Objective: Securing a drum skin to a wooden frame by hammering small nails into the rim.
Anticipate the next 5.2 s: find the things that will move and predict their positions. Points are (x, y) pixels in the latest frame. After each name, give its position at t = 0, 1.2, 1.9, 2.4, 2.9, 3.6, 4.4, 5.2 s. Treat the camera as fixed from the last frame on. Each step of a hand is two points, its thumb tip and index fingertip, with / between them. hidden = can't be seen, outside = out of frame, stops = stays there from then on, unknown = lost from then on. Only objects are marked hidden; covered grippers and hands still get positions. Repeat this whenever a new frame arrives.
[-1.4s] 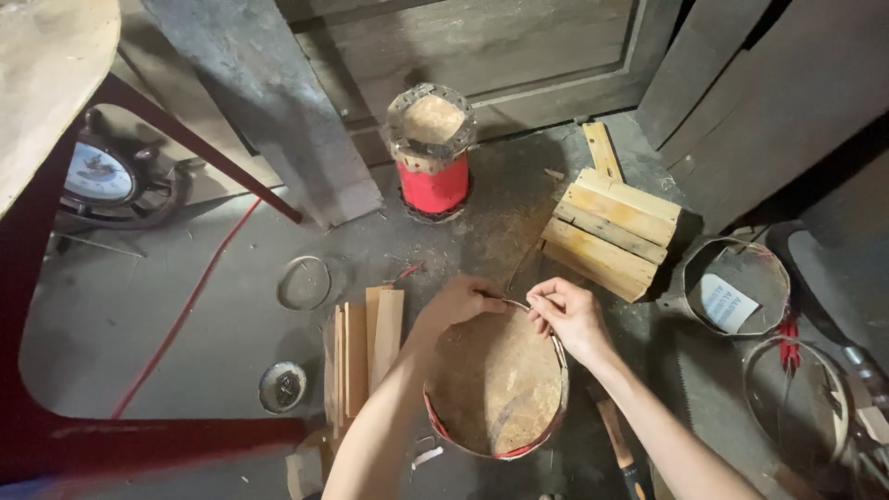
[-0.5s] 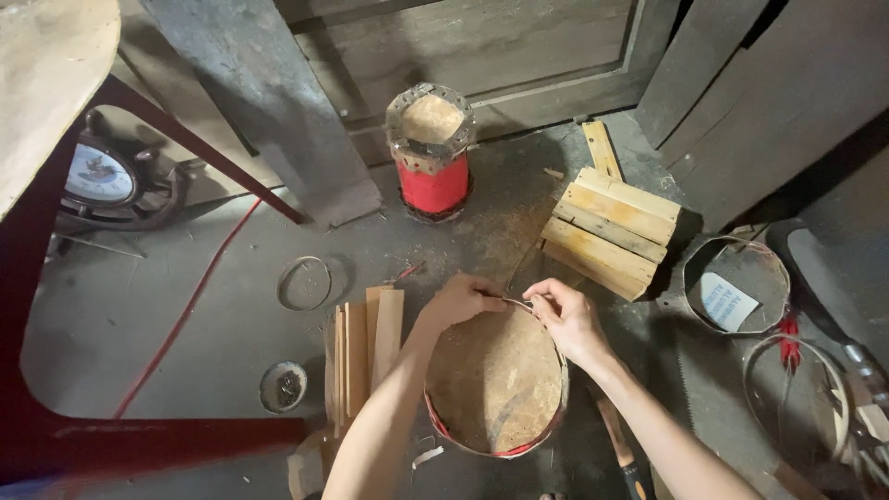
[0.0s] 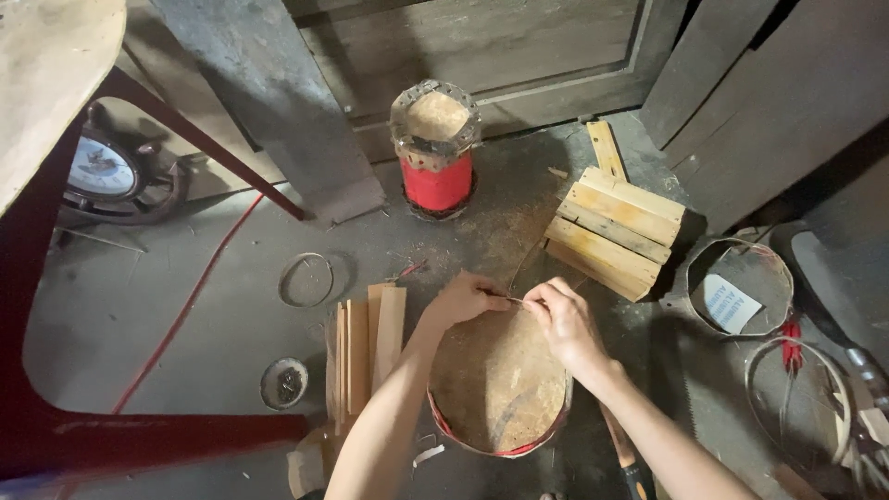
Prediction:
claw hammer with wooden handle: (621, 442) (621, 442) (621, 442) (621, 442) (621, 442) (621, 442) (622, 445) (652, 362)
right hand: (528, 304)/(526, 304) (517, 310)/(519, 311) (514, 307)/(517, 306) (516, 306)/(518, 306) (518, 308)/(512, 303) (528, 319)/(511, 302) (613, 466)/(639, 451) (644, 388)/(655, 340)

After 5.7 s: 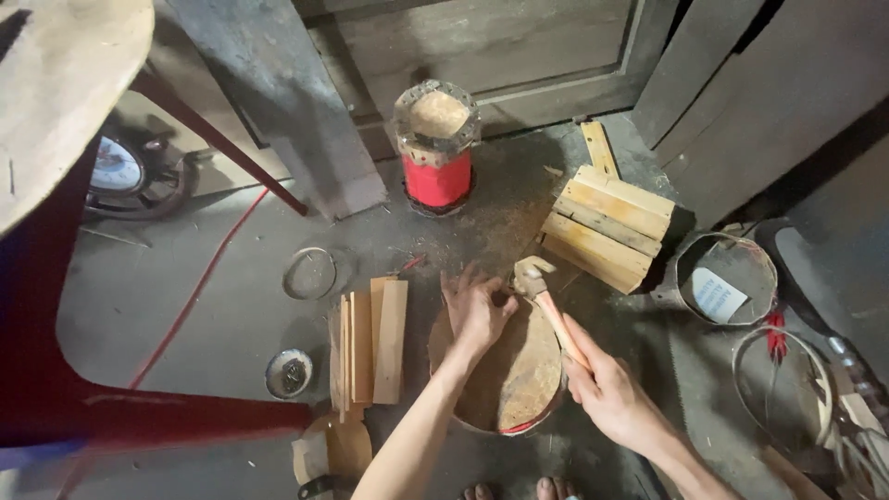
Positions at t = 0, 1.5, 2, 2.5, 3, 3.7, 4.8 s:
claw hammer with wooden handle: (564, 336) (556, 341) (557, 337) (558, 335) (558, 339) (589, 327) (583, 334)
right hand: (574, 370)/(562, 320) (566, 383)/(559, 324) (563, 378)/(558, 322) (568, 380)/(565, 321) (567, 379)/(556, 320) (587, 365)/(587, 315) (586, 376)/(586, 326)

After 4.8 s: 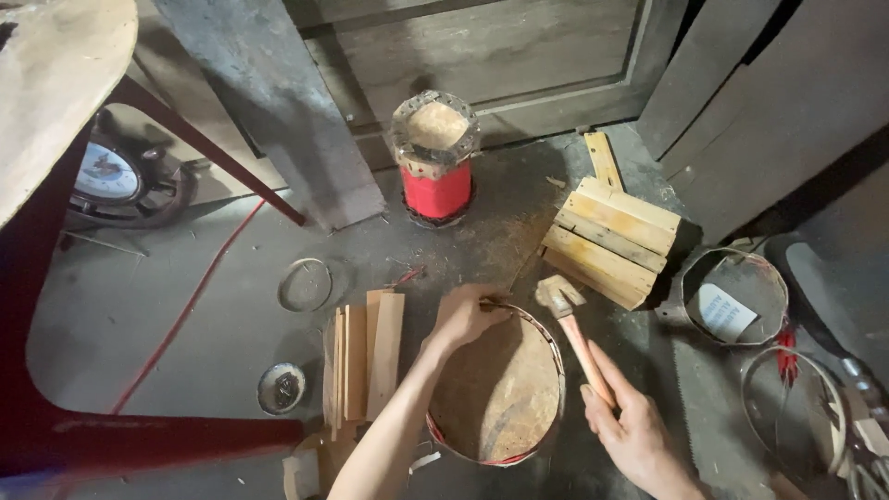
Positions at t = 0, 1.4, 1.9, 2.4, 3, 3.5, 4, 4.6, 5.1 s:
wide red drum with hide skin: (495, 383) (498, 389) (499, 386) (499, 387) (497, 388) (494, 387) (494, 356) (498, 350) (490, 347)
claw hammer with wooden handle: (585, 358) (621, 431) stops
left hand: (504, 318)/(506, 299) (481, 320)/(486, 311) (485, 315)/(492, 309) (488, 319)/(491, 309) (482, 315)/(486, 308) (412, 394)/(435, 387) (423, 329)/(435, 313) (510, 291)/(522, 279) (522, 293)/(525, 285)
right hand: (589, 399)/(589, 346) (523, 330)/(519, 316) (520, 315)/(517, 311) (549, 299)/(545, 299) (544, 309)/(538, 308) (536, 301)/(529, 306) (579, 319)/(570, 319) (583, 319)/(579, 320) (587, 329)/(579, 325)

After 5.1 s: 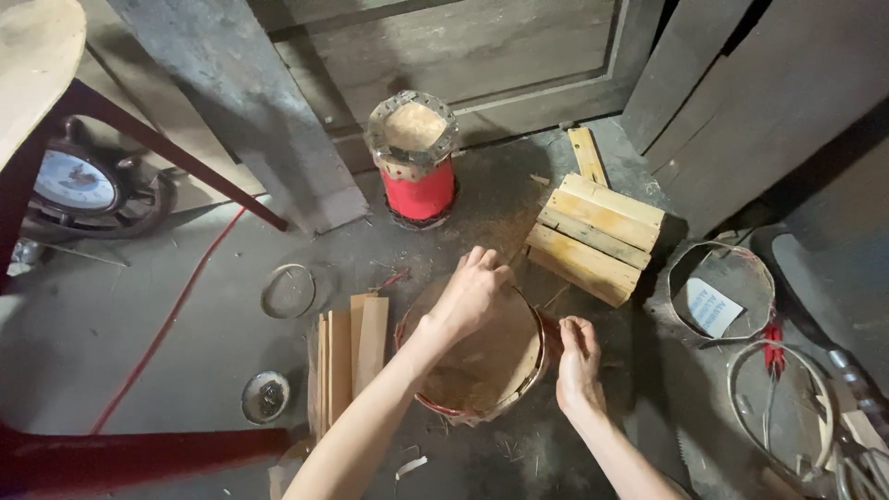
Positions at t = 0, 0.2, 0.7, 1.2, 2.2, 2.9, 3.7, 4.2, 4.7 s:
wide red drum with hide skin: (472, 347) (478, 348) (480, 347) (478, 344) (488, 343) (488, 343) (488, 340) (496, 337) (480, 341)
left hand: (501, 292)/(505, 283) (492, 287)/(510, 271) (468, 314)/(467, 284) (405, 302)/(383, 286) (448, 345)/(452, 318) (378, 357)/(382, 345) (292, 325)/(294, 321) (290, 349)/(288, 349) (405, 320)/(403, 316)
right hand: (569, 326)/(562, 322) (569, 327)/(562, 322) (552, 309)/(551, 305) (568, 310)/(563, 308) (585, 308)/(577, 300) (501, 363)/(494, 329) (478, 418)/(477, 373) (484, 412)/(485, 368) (538, 347)/(547, 318)

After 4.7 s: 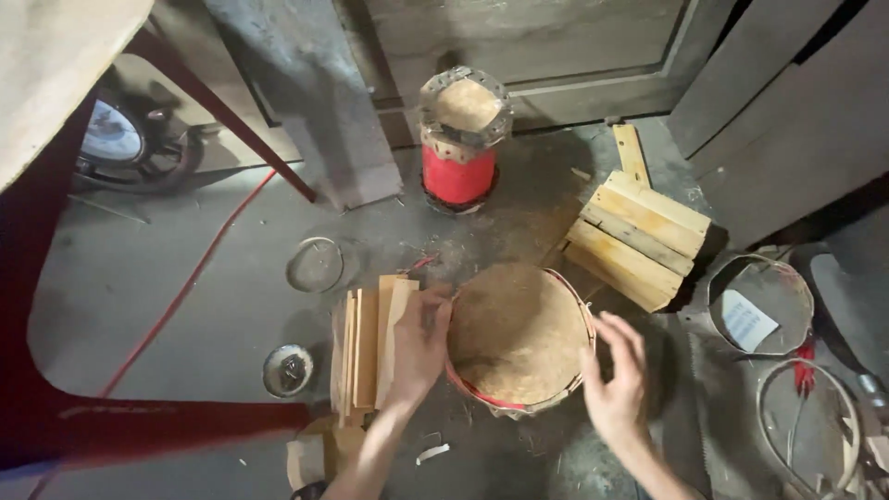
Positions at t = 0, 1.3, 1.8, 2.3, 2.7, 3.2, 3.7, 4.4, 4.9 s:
wide red drum with hide skin: (518, 337) (518, 338) (518, 343) (516, 342) (513, 340) (516, 341) (515, 354) (511, 363) (512, 362)
left hand: (447, 309)/(444, 305) (466, 308)/(462, 305) (470, 320)/(468, 317) (472, 321)/(470, 313) (462, 309)/(459, 308) (467, 311)/(463, 309) (468, 393)/(464, 390) (539, 284)/(534, 283) (536, 275)/(528, 275)
right hand: (582, 351)/(595, 322) (587, 366)/(588, 343) (577, 370)/(590, 343) (576, 368)/(590, 343) (590, 373)/(589, 344) (584, 374)/(592, 345) (566, 327)/(561, 285) (557, 324)/(558, 298) (555, 321)/(551, 295)

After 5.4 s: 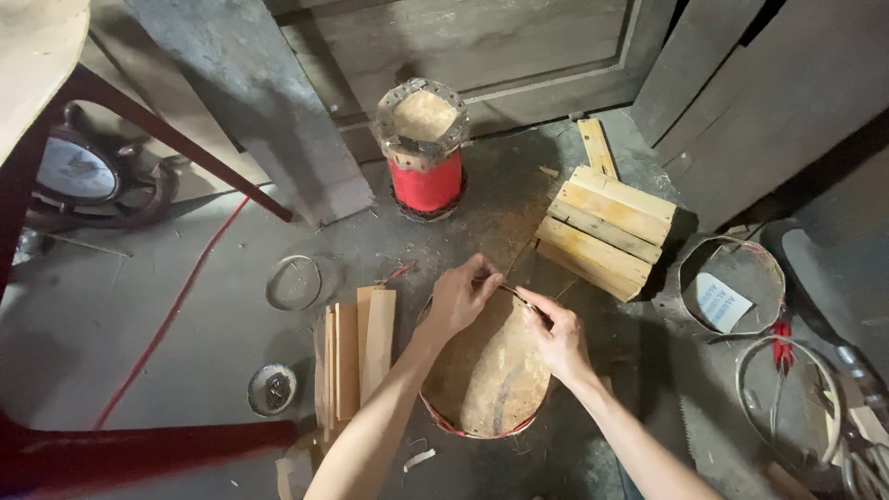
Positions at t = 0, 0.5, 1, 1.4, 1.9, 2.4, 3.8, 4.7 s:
left hand: (498, 276)/(490, 278) (464, 269)/(462, 268) (477, 299)/(477, 294) (486, 298)/(479, 298) (495, 303)/(478, 291) (493, 295)/(480, 290) (493, 310)/(488, 291) (489, 309)/(488, 290)

